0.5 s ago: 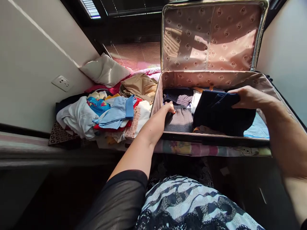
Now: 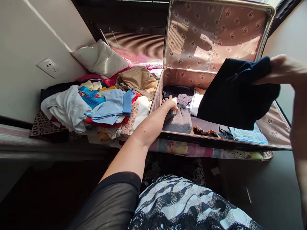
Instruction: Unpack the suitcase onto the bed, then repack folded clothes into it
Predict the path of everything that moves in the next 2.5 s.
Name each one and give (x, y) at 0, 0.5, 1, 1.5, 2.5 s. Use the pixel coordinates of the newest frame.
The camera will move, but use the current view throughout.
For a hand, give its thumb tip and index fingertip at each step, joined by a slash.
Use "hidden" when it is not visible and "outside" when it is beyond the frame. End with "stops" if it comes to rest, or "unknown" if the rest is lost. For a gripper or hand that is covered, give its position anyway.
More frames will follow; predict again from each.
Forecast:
navy folded garment: (236, 95) (209, 104) (210, 103) (210, 101) (210, 97)
right hand: (249, 79)/(255, 77) (216, 111)/(219, 101) (208, 115)/(204, 102) unknown

